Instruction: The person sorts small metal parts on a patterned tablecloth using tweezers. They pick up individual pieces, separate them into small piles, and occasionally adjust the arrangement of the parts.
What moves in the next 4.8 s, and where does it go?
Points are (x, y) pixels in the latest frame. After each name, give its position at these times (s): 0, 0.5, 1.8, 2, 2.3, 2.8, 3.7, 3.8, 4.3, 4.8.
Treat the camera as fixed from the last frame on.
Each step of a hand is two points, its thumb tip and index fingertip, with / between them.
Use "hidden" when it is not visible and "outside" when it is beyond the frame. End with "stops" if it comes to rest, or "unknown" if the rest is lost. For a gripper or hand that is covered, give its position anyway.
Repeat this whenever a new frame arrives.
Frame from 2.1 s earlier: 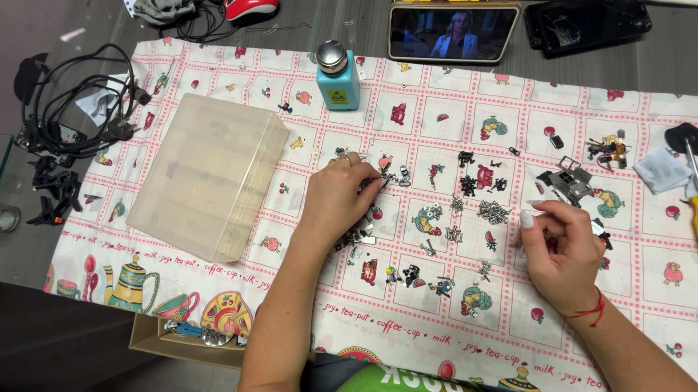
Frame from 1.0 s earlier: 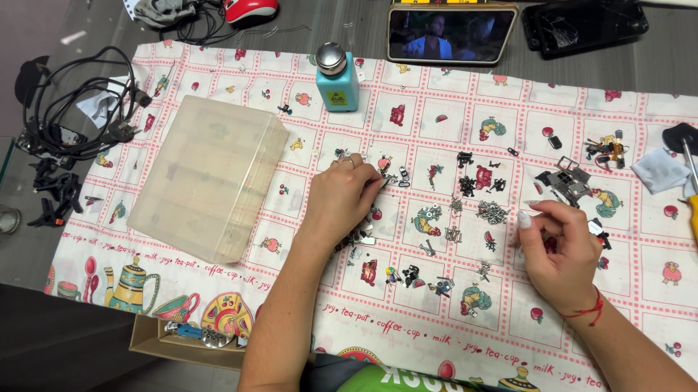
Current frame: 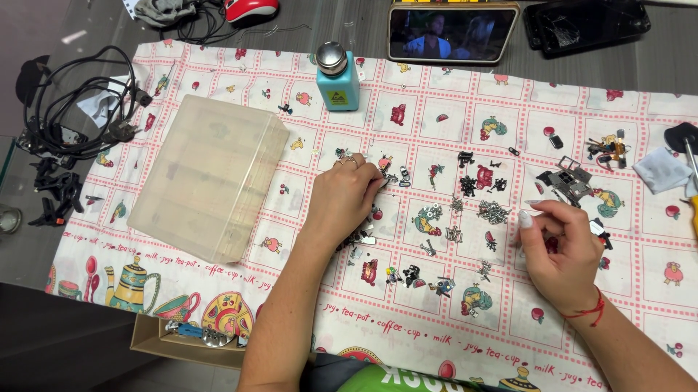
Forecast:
metal tweezers: (381, 181) (431, 202) (474, 241) (474, 241) (473, 239) (398, 177) (385, 177) (387, 176) (443, 203) (469, 208)
left hand: (379, 180)/(373, 184) (428, 199)/(422, 200) (467, 244)/(470, 237) (467, 244)/(471, 237) (472, 242)/(471, 233) (400, 183)/(398, 175) (382, 179)/(379, 179) (384, 179)/(382, 178) (440, 209)/(441, 202) (438, 224)/(471, 208)

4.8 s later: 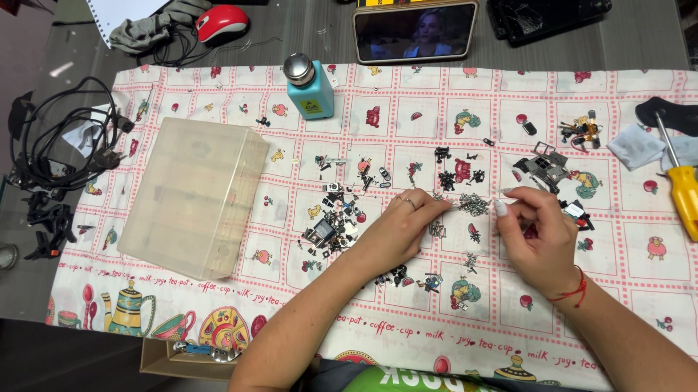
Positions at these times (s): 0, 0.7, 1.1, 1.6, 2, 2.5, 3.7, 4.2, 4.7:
metal tweezers: (449, 204) (420, 186) (365, 170) (357, 177) (358, 177) (359, 177) (423, 206) (423, 204) (396, 181)
left hand: (421, 222)/(451, 204) (406, 199)/(424, 177) (364, 173)/(363, 166) (354, 182)/(354, 180) (355, 183)/(356, 180) (355, 181)/(356, 182) (418, 205)/(418, 204) (418, 205)/(418, 202) (392, 191)/(397, 175)

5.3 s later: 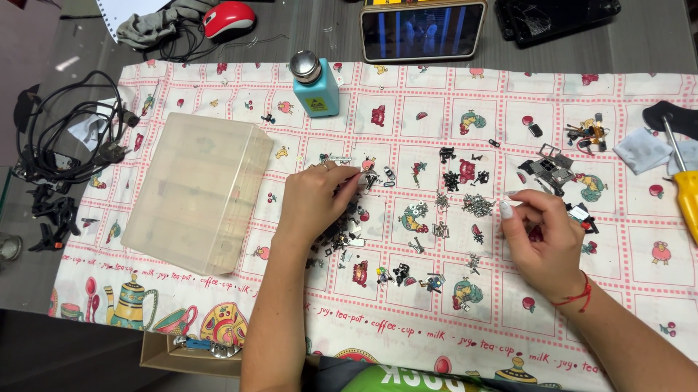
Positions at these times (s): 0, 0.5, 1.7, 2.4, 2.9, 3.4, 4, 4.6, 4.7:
metal tweezers: (360, 173) (362, 176) (462, 234) (461, 232) (366, 174) (366, 181) (368, 182) (451, 225) (460, 230)
left hand: (358, 177)/(356, 176) (360, 179)/(355, 185) (444, 236)/(457, 232) (439, 238)/(461, 228) (364, 179)/(362, 175) (363, 186)/(362, 188) (366, 185)/(364, 189) (445, 230)/(444, 223) (436, 238)/(454, 230)

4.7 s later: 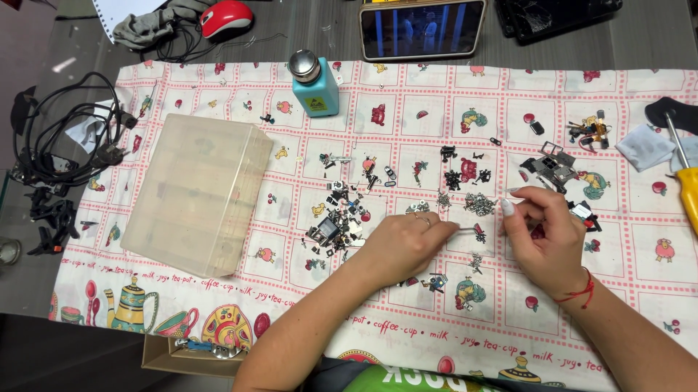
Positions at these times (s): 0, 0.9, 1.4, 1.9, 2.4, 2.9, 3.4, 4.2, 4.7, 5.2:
metal tweezers: (459, 229) (463, 234) (416, 191) (359, 176) (362, 182) (365, 185) (366, 184) (366, 182) (370, 178) (427, 203)
left hand: (435, 237)/(453, 229) (438, 249)/(461, 231) (408, 201)/(412, 188) (359, 181)/(356, 177) (359, 188)/(362, 182) (361, 188)/(362, 189) (363, 185)/(364, 189) (362, 184)/(361, 190) (366, 182)/(367, 179) (420, 210)/(426, 203)

